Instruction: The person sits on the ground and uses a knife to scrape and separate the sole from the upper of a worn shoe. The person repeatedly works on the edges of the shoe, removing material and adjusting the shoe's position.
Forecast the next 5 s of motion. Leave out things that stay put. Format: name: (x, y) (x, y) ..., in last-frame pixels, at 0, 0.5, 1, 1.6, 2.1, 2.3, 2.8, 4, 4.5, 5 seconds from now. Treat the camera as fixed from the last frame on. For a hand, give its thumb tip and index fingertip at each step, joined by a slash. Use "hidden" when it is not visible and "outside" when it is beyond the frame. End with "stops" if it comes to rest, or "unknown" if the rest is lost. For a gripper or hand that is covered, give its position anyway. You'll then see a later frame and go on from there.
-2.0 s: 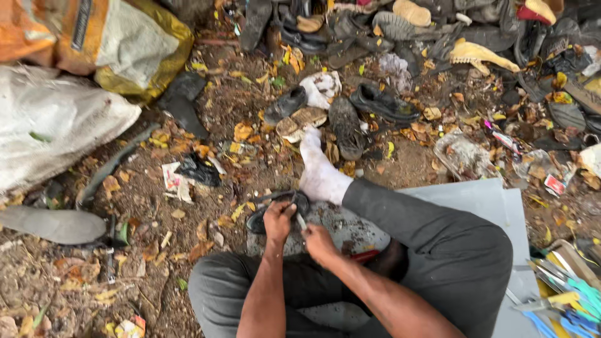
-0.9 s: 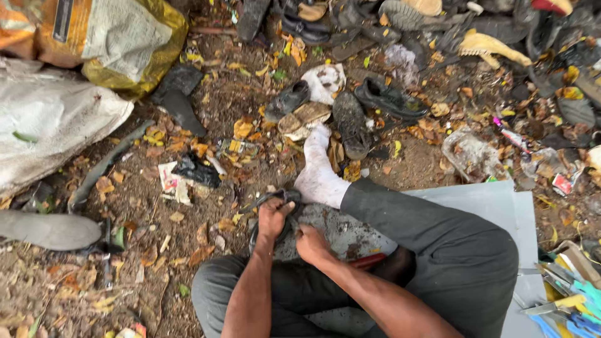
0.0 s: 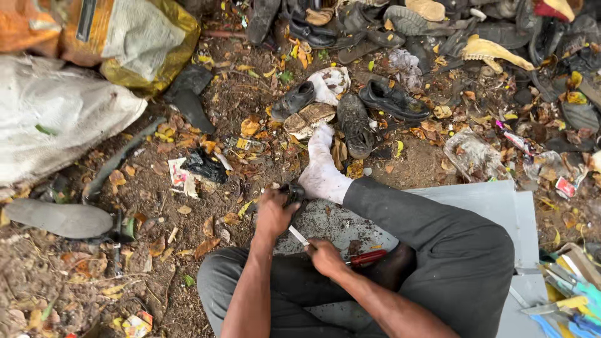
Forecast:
knife with red handle: (301, 238) (314, 224) (315, 216) (315, 250) (314, 250) (308, 244) (318, 221) (332, 231) (315, 227) (313, 230)
worn black shoe: (285, 201) (289, 203) (296, 199) (298, 200) (298, 201) (298, 203) (279, 203) (270, 225) (281, 202) hidden
left hand: (292, 208)/(285, 199) (295, 221)/(294, 213) (307, 215)/(304, 214) (308, 209)/(303, 211) (298, 205)/(301, 206) (294, 203)/(298, 205) (287, 222)/(283, 221) (276, 238)/(268, 237) (284, 219)/(278, 224) (161, 268)/(166, 262)
right hand: (308, 244)/(308, 239) (316, 229)/(318, 226) (314, 222)/(316, 225) (316, 252)/(316, 259) (312, 259)/(310, 262) (309, 250)/(305, 249) (324, 236)/(320, 224) (344, 244)/(339, 238) (324, 237)/(319, 224) (322, 239)/(316, 226)

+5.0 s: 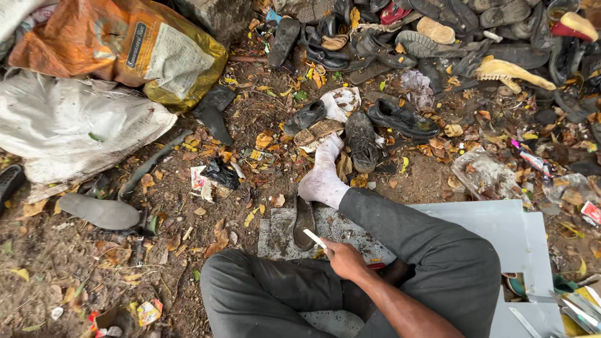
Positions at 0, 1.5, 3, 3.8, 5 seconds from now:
knife with red handle: (317, 241) (338, 225) (346, 236) (288, 260) (308, 241)
muddy dark lace-up shoe: (362, 142) (362, 142) (275, 207) (301, 207) (292, 211)
left hand: (175, 269)/(180, 263) (266, 221)/(265, 221) (275, 230)/(260, 221) (294, 227)/(291, 225) (288, 236)/(286, 228)
right hand: (326, 250)/(321, 237) (341, 236)/(342, 229) (337, 251)/(338, 247) (299, 277)/(302, 285) (312, 245)/(313, 245)

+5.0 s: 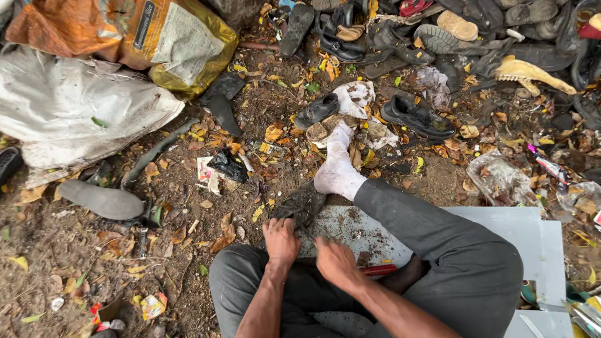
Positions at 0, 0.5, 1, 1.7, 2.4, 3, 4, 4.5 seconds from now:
knife with red handle: (315, 240) (308, 244) (312, 238) (324, 243) (337, 248) (350, 259) (353, 260) (355, 260)
muddy dark lace-up shoe: (298, 207) (297, 213) (304, 211) (311, 208) (326, 209) (342, 214) (350, 218) (350, 214)
left hand: (293, 234)/(292, 225) (291, 226)/(288, 226) (298, 228)/(293, 225) (306, 224)/(304, 223) (328, 227)/(326, 226) (341, 224)/(340, 220) (359, 214)/(362, 207) (351, 229)/(360, 226)
right hand: (318, 245)/(320, 244) (321, 257)/(320, 248) (320, 248)/(318, 237) (318, 247)/(318, 251) (338, 257)/(336, 262) (352, 265)/(351, 262) (344, 249)/(339, 255) (353, 268)/(350, 270)

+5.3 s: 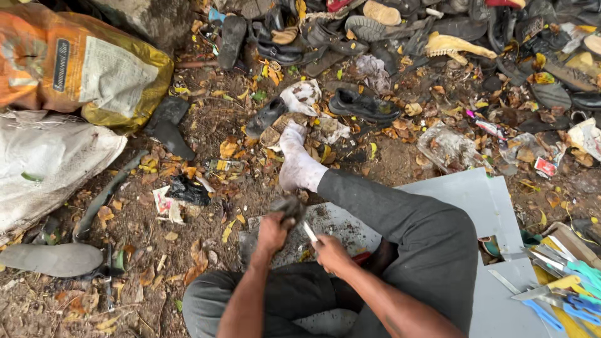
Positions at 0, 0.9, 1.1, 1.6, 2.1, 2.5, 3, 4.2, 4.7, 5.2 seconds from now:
knife with red handle: (312, 236) (298, 247) (290, 239) (283, 258) (297, 264) (314, 237) (309, 261) (300, 257) (303, 254) (280, 255)
muddy dark lace-up shoe: (285, 213) (271, 223) (271, 220) (265, 223) (272, 218) (276, 208) (280, 228) (288, 228) (285, 228) (262, 225)
left hand: (293, 224)/(287, 222) (281, 213)/(277, 216) (279, 216)/(279, 219) (264, 212)/(264, 212) (290, 238)/(261, 209) (297, 219)/(270, 216) (285, 217)/(273, 212) (268, 215)/(277, 222) (268, 219)/(276, 222) (267, 214)/(254, 207)
right hand: (315, 246)/(313, 244) (296, 243)/(297, 243) (293, 244)/(294, 244) (285, 264)/(284, 266) (299, 270)/(302, 272) (316, 246)/(314, 250) (308, 258)/(310, 258) (301, 265)/(301, 271) (301, 258)/(302, 262) (287, 269)/(287, 260)

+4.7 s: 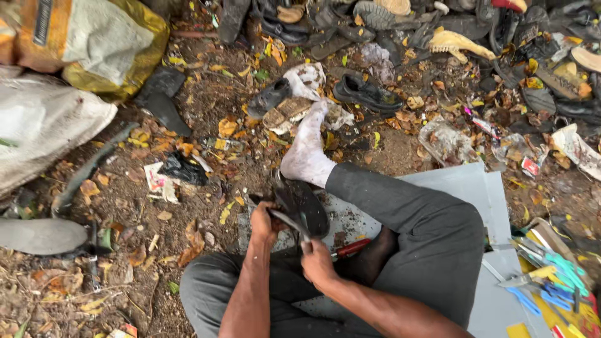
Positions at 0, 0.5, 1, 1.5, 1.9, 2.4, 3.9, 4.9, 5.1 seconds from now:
knife with red handle: (305, 238) (283, 239) (283, 191) (287, 212) (297, 230) (282, 218) (309, 223) (317, 204) (313, 203)
muddy dark lace-up shoe: (286, 211) (266, 207) (272, 219) (272, 223) (270, 223) (266, 227) (249, 217) hidden hidden
left hand: (269, 202)/(278, 205) (272, 196)/(257, 189) (275, 201)/(268, 198) (273, 203)/(268, 200) (267, 204)/(262, 202) (263, 204)/(254, 201) (250, 219)/(234, 225) (153, 327)/(149, 314) (270, 251)/(270, 244)
right hand: (304, 242)/(304, 246) (291, 253)/(290, 244) (294, 200)/(285, 188) (302, 225)/(294, 209) (310, 248)/(297, 228) (297, 227)/(286, 218) (318, 231)/(315, 219) (318, 216)/(319, 204) (316, 217)/(317, 202)

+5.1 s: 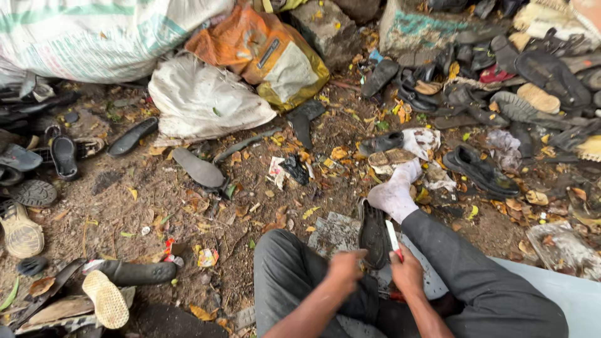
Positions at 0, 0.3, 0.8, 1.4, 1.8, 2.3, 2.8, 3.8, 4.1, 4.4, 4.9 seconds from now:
knife with red handle: (393, 239) (402, 240) (390, 245) (450, 186) (466, 160) (435, 195) (394, 240) (398, 230) (401, 180) (368, 140) (337, 144)
black leather shoe: (481, 172) (481, 172) (481, 172) (481, 172) (489, 170) (359, 197) (341, 203) (355, 205) (359, 193) (347, 146) (329, 127)
left hand: (342, 253)/(344, 248) (348, 233)/(344, 238) (235, 221)/(237, 216) (333, 207)/(330, 203) (347, 202)/(343, 201) (312, 190)/(315, 191) (342, 228)/(333, 222) (342, 218)/(339, 214) (344, 209)/(342, 204) (319, 187)/(307, 180) (321, 187)/(315, 186)
right hand: (391, 251)/(397, 241) (399, 252)/(405, 243) (389, 261)/(393, 252) (440, 201)/(442, 201) (471, 174)/(474, 171) (361, 230)/(359, 224) (379, 249)/(387, 251) (388, 238)/(393, 244) (386, 183)/(394, 197) (360, 141)/(372, 139) (342, 134)/(336, 123)

